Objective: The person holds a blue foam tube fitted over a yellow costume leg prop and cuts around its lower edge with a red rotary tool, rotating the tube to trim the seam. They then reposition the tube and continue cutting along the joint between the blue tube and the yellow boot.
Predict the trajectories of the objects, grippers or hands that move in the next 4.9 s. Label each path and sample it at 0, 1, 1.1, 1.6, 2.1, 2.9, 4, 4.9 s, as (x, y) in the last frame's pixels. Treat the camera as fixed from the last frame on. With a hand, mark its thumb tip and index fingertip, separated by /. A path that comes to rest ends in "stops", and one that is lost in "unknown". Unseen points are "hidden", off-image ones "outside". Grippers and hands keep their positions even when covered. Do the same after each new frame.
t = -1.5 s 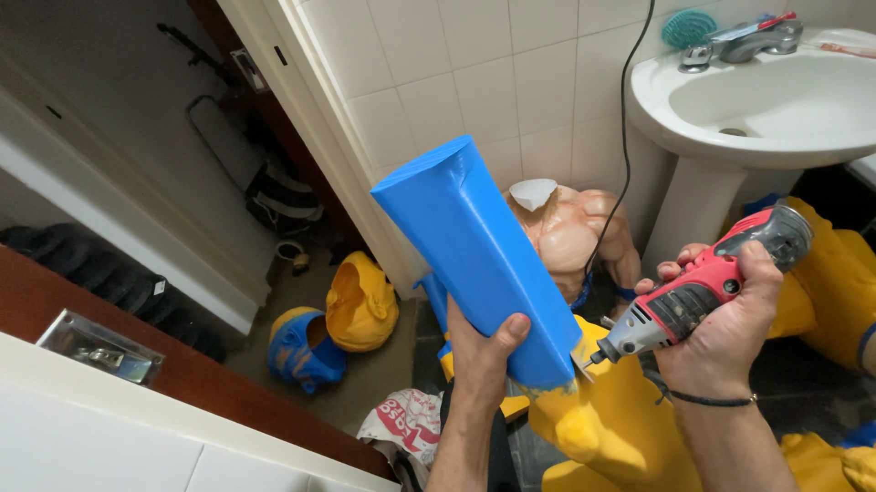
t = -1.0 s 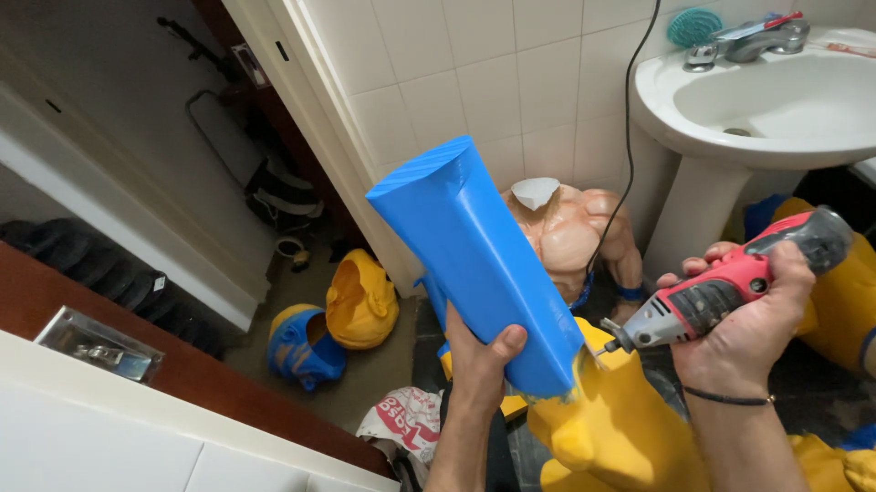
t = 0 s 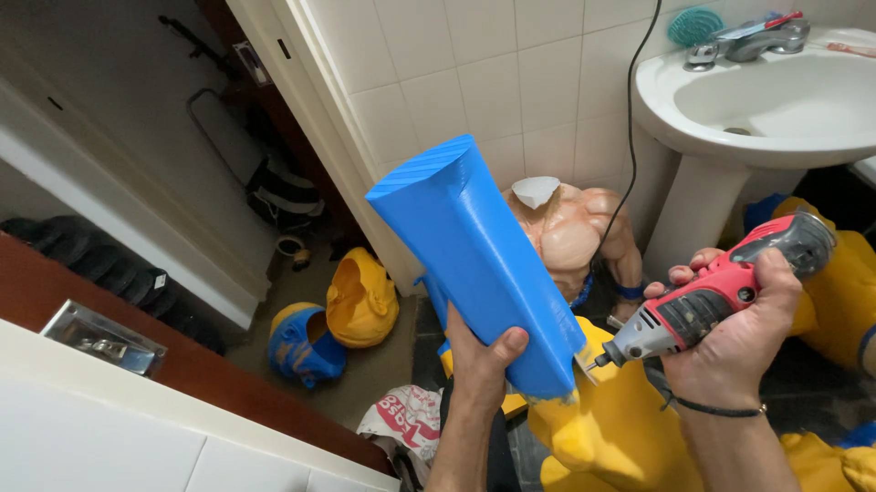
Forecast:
red rotary tool: (712, 295) (734, 289) (721, 276) (692, 272) (699, 282) (717, 290) (733, 311) (716, 314)
blue leg prop with yellow boot: (527, 339) (514, 355) (511, 353) (514, 350) (513, 350) (520, 349) (529, 341) (532, 344)
left hand: (521, 332)/(488, 273) (470, 384)/(479, 277) (468, 381)/(475, 275) (471, 386)/(482, 278) (471, 384)/(482, 278) (476, 379)/(477, 297) (498, 360)/(471, 288) (495, 373)/(467, 293)
right hand: (780, 255)/(717, 263) (809, 247)/(737, 254) (783, 235)/(719, 247) (749, 228)/(694, 243) (758, 242)/(700, 252) (792, 250)/(723, 260) (817, 277)/(739, 290) (788, 278)/(726, 283)

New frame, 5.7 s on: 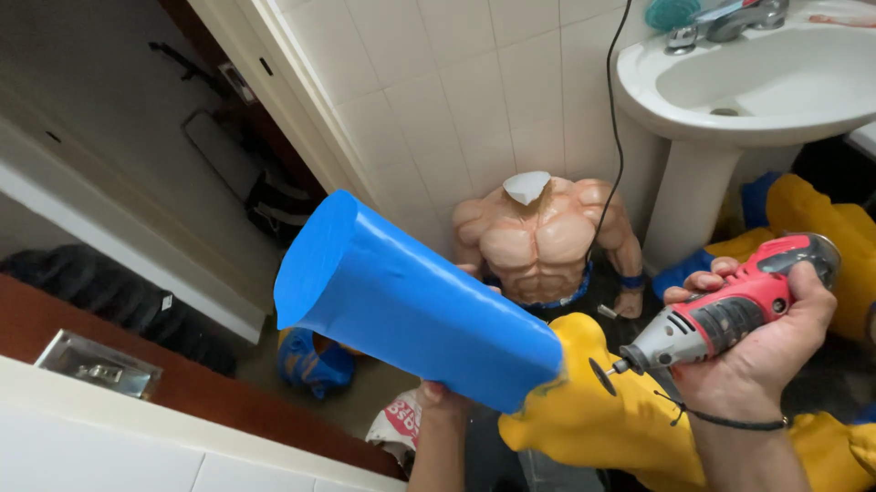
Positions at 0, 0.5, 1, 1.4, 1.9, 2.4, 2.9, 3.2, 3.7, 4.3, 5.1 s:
red rotary tool: (728, 307) (729, 270) (670, 246) (669, 243) (684, 253) (697, 261) (711, 282) (712, 271) (720, 284) (720, 279) (726, 298)
blue leg prop with yellow boot: (504, 354) (506, 327) (510, 334) (516, 331) (519, 330) (521, 327) stops
left hand: (431, 395)/(457, 286) (463, 323)/(438, 280) (457, 338)/(465, 280) (462, 334)/(466, 290) (466, 331)/(470, 289) (471, 326)/(472, 283) (477, 325)/(475, 281) stops
right hand: (812, 266)/(741, 270) (813, 224)/(740, 241) (720, 192)/(677, 211) (720, 189)/(680, 205) (739, 203)/(692, 220) (757, 214)/(706, 233) (779, 233)/(719, 249) (785, 225)/(722, 239) (791, 237)/(727, 249) (794, 234)/(728, 247) (802, 255)/(733, 267)

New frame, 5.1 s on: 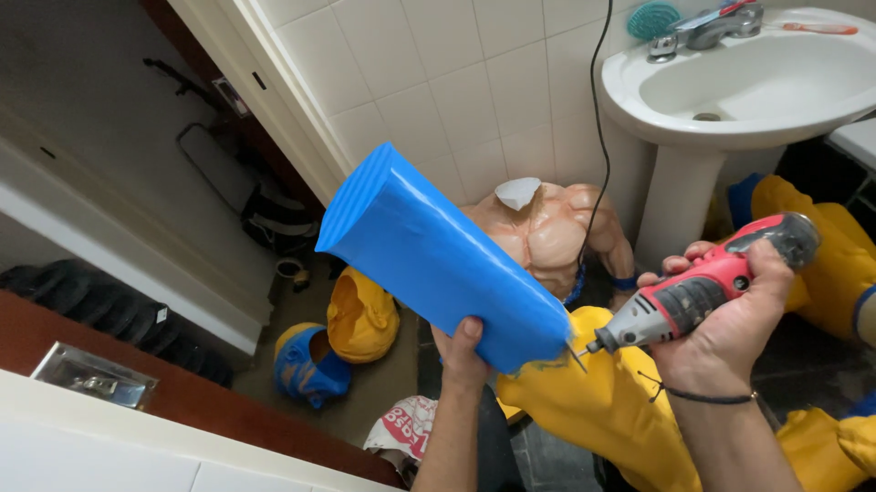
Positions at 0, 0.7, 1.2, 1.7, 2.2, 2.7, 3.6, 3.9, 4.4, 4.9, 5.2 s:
red rotary tool: (704, 287) (767, 304) (763, 306) (707, 294) (675, 289) (683, 295) (691, 300) (684, 283) (692, 294) (687, 310) (690, 310)
blue leg prop with yellow boot: (516, 323) (497, 398) (511, 314) (494, 328) stops
left hand: (471, 325)/(467, 282) (446, 387)/(468, 334) (515, 299)/(450, 259) (498, 334)/(420, 280) (510, 328)/(423, 289) (511, 324)/(421, 291) (515, 329)/(422, 294) stops
right hand: (770, 242)/(708, 257) (869, 272)/(802, 256) (855, 283)/(781, 276) (786, 260)/(717, 263) (738, 250)/(687, 258) (750, 258)/(692, 268) (758, 263)/(696, 271) (754, 246)/(691, 255) (757, 261)/(697, 268) (753, 277)/(695, 286) (758, 275)/(695, 286)

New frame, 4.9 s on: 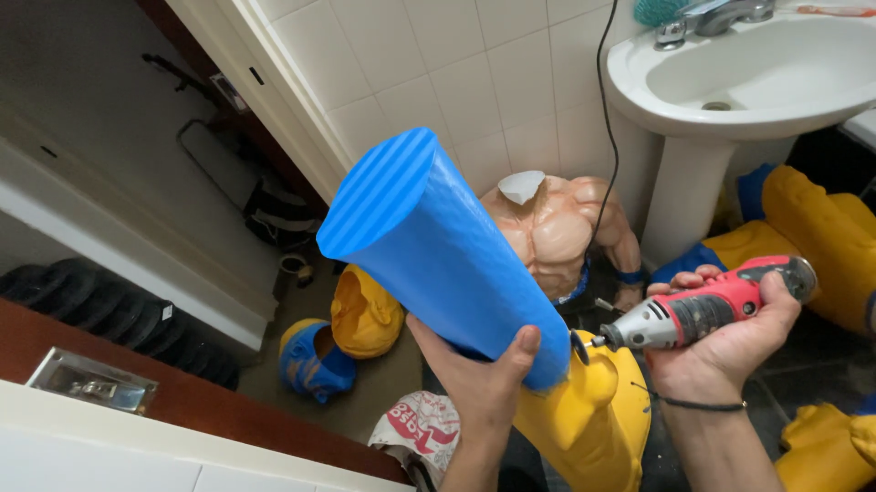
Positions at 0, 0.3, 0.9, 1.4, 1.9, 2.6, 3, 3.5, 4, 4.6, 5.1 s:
red rotary tool: (706, 306) (710, 306) (716, 310) (713, 304) (681, 262) (710, 275) (708, 280) (814, 316) (815, 322) (725, 291) (712, 283)
blue leg prop with yellow boot: (511, 325) (509, 323) (512, 328) (512, 329) (514, 336) (517, 339) (520, 336) (500, 323) (488, 324) (494, 327) (498, 324)
left hand: (533, 330)/(438, 289) (532, 329)/(434, 287) (534, 333)/(435, 290) (535, 336)/(433, 291) (538, 357)/(430, 295) (541, 365)/(434, 298) (540, 361)/(432, 294) (513, 336)/(460, 284) (464, 349)/(444, 295) (491, 359)/(456, 309) (497, 359)/(469, 307)
right hand: (779, 273)/(716, 282) (785, 272)/(716, 281) (788, 282)/(721, 286) (785, 280)/(717, 286) (743, 210)/(689, 225) (778, 239)/(715, 249) (785, 234)/(720, 248) outside/(842, 285) outside/(835, 291) (794, 277)/(714, 279) (796, 267)/(718, 264)

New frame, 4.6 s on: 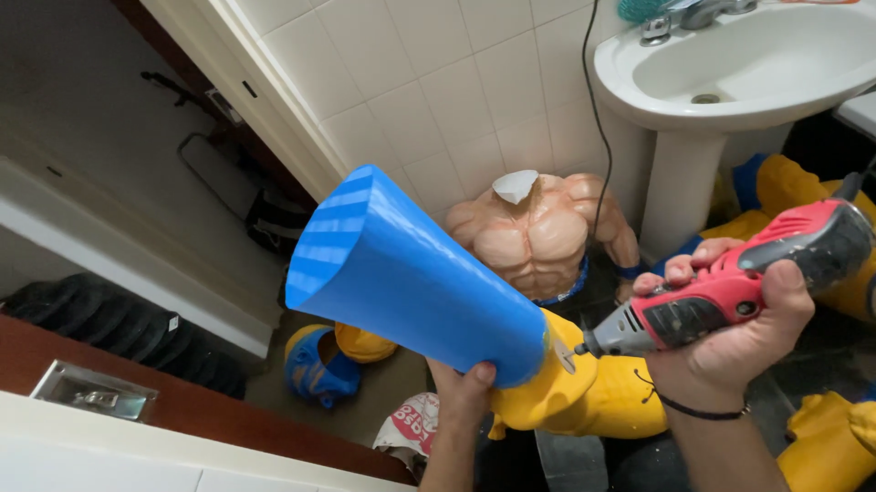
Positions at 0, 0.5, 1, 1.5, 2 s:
red rotary tool: (719, 291) (705, 284) (707, 283) (704, 310) (705, 286)
left hand: (486, 367)/(452, 316) (492, 368)/(465, 313) (492, 370)/(467, 315) (491, 368)/(463, 315) (494, 375)/(477, 325)
right hand: (788, 275)/(707, 278) (789, 264)/(710, 263) (789, 266)/(709, 266) (789, 295)/(710, 289) (785, 266)/(717, 265)

